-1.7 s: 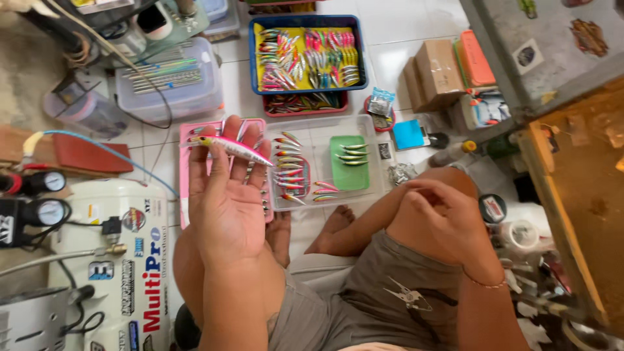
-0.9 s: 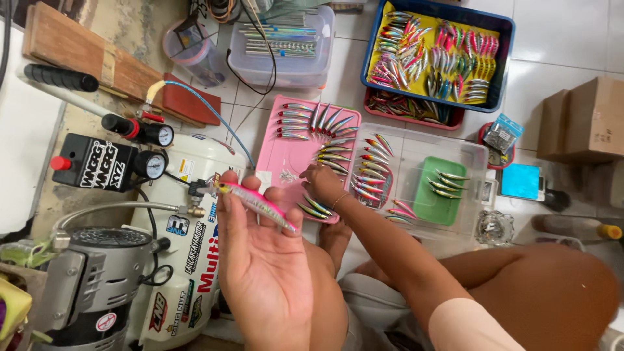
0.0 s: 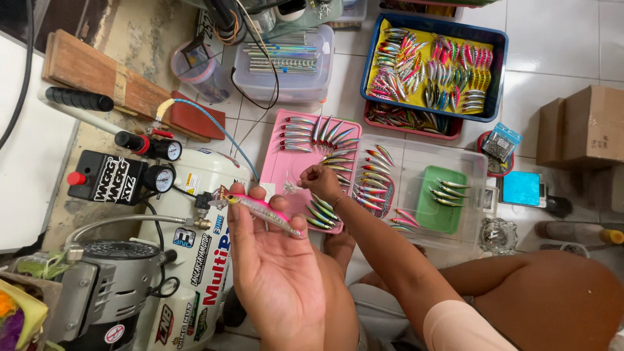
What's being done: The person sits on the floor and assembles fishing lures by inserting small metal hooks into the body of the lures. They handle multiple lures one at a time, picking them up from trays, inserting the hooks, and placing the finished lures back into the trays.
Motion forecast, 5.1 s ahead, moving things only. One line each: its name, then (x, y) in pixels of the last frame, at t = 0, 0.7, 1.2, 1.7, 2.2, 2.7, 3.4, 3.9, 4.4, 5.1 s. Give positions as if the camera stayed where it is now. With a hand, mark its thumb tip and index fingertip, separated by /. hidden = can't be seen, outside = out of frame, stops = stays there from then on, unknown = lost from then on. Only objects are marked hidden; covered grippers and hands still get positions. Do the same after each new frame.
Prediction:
pink and silver fishing lure: (263, 213) (327, 210) (471, 281) (508, 344) (513, 339) (503, 329) (487, 307) hidden hidden (581, 321)
left hand: (237, 214)/(241, 189) (307, 197)/(318, 179) (521, 288)/(509, 278) (570, 319)/(563, 314) (554, 313)/(558, 307) (547, 295)/(545, 292) (508, 273)/(513, 267) outside/(581, 347) (559, 342)/(570, 339) (533, 301)/(527, 293)
right hand: (296, 183)/(302, 180) (351, 156)/(351, 142) (529, 297)/(546, 282) (593, 343)/(616, 332) (580, 336)/(595, 340) (591, 329)/(591, 325) outside outside/(614, 336) outside outside

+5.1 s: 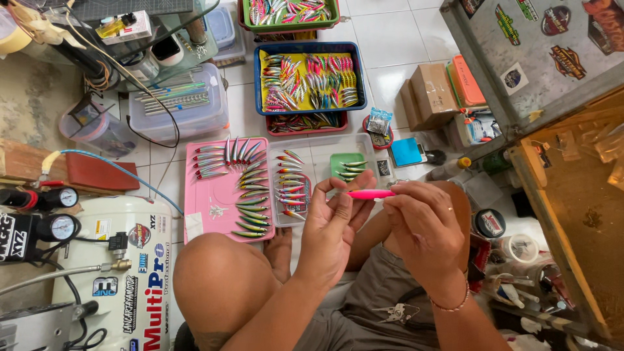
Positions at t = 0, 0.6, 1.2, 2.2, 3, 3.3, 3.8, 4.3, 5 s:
pink and silver fishing lure: (371, 194) (364, 199) (364, 199) (366, 204) (366, 207) (372, 189) (316, 155) (325, 187) (326, 197)
left hand: (346, 195)/(343, 192) (349, 199)/(349, 194) (349, 198)/(354, 191) (366, 206)/(353, 200) (364, 208)/(359, 198) (328, 186)/(325, 162) (208, 167)/(204, 160) (187, 175)/(187, 161) (193, 176)/(194, 162)
right hand: (390, 205)/(390, 202) (382, 211)/(382, 204) (383, 209)/(382, 204) (391, 209)/(388, 201) (380, 216)/(387, 212) (377, 202)/(379, 186) (318, 161)/(321, 155) (331, 191)/(329, 187) (355, 186)/(356, 184)

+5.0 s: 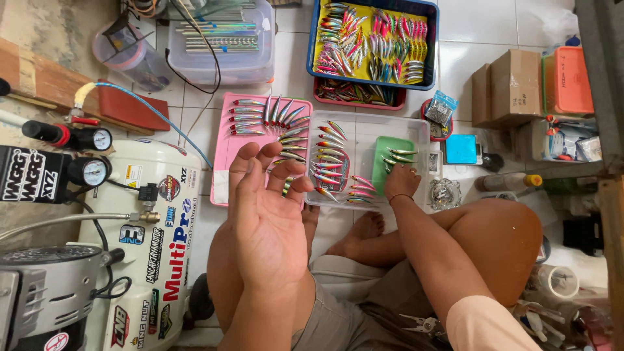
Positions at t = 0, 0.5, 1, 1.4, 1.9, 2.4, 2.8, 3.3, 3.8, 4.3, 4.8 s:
green and silver fishing lure: (395, 171) (306, 125) (50, 223) (102, 148) (111, 146) (132, 170) (286, 197) (442, 247) (456, 275) (443, 305) (442, 299)
small white strip: hidden hidden hidden hidden (240, 170) (252, 151) (431, 237) (499, 278) stops
left hand: (256, 169)/(257, 148) (256, 161)/(249, 136) (23, 250)/(45, 200) (96, 189)/(92, 160) (101, 188)/(103, 158) (114, 184)/(114, 149) (230, 172)/(236, 134) (383, 191)/(395, 188) (430, 219)/(427, 195) (470, 257)/(463, 263) (464, 245)/(459, 247)
right hand: (395, 175)/(396, 173) (316, 139)/(308, 119) (252, 142)/(253, 136) (242, 173)/(241, 165) (244, 166)/(243, 167) (252, 154)/(253, 156) (435, 239)/(442, 246) (509, 283)/(511, 279) (525, 281)/(524, 277) (468, 268)/(474, 258) (482, 257)/(482, 249)

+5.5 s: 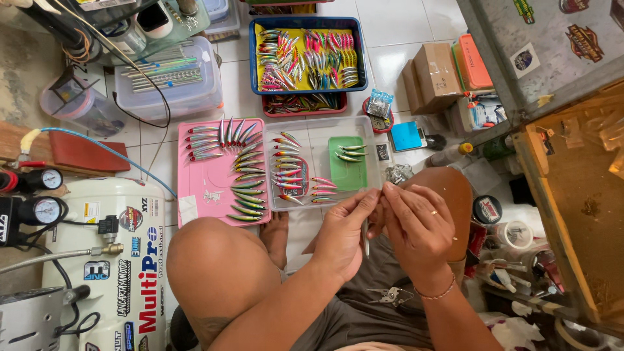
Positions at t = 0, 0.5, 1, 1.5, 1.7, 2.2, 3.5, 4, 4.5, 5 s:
green and silver fishing lure: (366, 234) (341, 227) (238, 161) (310, 176) (328, 189) hidden (368, 191) (364, 186) (363, 187) (366, 191)
left hand: (376, 193)/(384, 192) (360, 180)/(366, 181) (266, 145)/(274, 141) (300, 159)/(306, 162) (308, 163)/(314, 167) (361, 186)/(362, 189) (349, 180)/(343, 166) (361, 187)/(366, 183) (362, 190)/(365, 187) (373, 197)/(359, 193)
right hand: (383, 195)/(382, 190) (378, 185)/(379, 181) (355, 128)/(358, 122) (468, 217)/(468, 220) (466, 220)/(466, 218) (482, 204)/(478, 200) (377, 209)/(376, 203) (389, 200)/(389, 193) (388, 203)/(386, 193) (393, 201)/(391, 195)

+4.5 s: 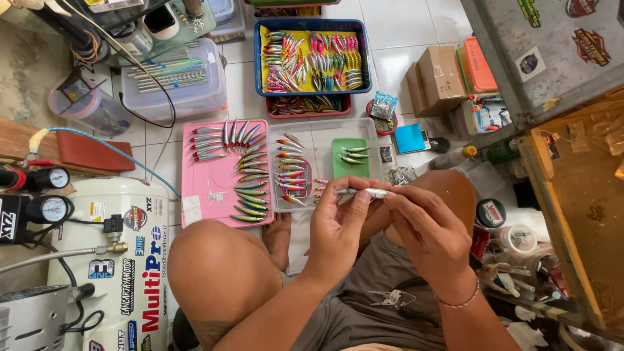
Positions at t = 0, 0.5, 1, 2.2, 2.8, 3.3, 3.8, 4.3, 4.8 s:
green and silver fishing lure: (367, 192) (369, 196) (377, 202) (309, 141) (306, 186) (306, 186) hidden hidden hidden
green and silver fishing lure: (352, 160) (352, 160) (352, 160) hidden (348, 161) (324, 121) (332, 172) (323, 171) (353, 186)
left hand: (365, 193)/(368, 191) (376, 201)/(362, 196) (381, 204)/(367, 197) (220, 158)/(250, 163) (223, 153)/(228, 139) (248, 152)/(252, 144) (318, 163)/(329, 157) (308, 159)/(317, 151) (347, 177)/(344, 157)
right hand: (390, 206)/(388, 196) (396, 205)/(394, 199) (385, 204)/(395, 199) (318, 146)/(321, 141) (348, 165)/(350, 158) (322, 124)/(324, 122) (352, 189)/(347, 164) (459, 235)/(458, 226) (459, 231)/(457, 220)

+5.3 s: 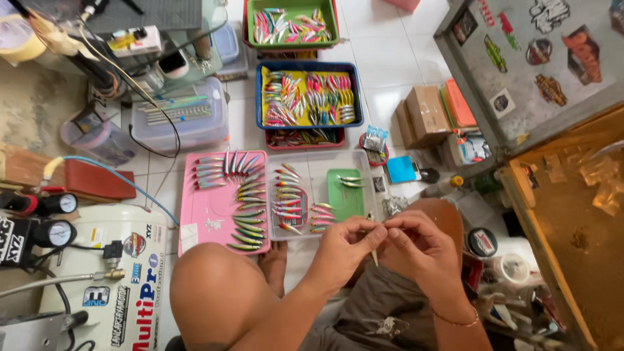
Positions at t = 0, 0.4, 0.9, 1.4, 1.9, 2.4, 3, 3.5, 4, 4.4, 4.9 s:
green and silver fishing lure: (373, 250) (366, 246) (371, 249) (366, 245) (364, 238) (363, 234) (363, 230) (370, 212) (362, 215) stops
left hand: (385, 231)/(388, 231) (374, 225)/(376, 224) (374, 223)/(381, 226) (369, 227)/(371, 227) (365, 222)/(367, 220) (392, 245)/(390, 240) (365, 217)/(369, 200) (353, 213)/(351, 213) (361, 217)/(361, 213) (368, 220)/(362, 214) (368, 224)/(358, 218)
right hand: (392, 232)/(389, 227) (380, 233)/(380, 217) (384, 235)/(385, 223) (442, 223)/(438, 228) (457, 245)/(461, 246) (422, 245)/(416, 234) (399, 239)/(397, 233) (391, 228)/(391, 218) (387, 228)/(382, 218) stops

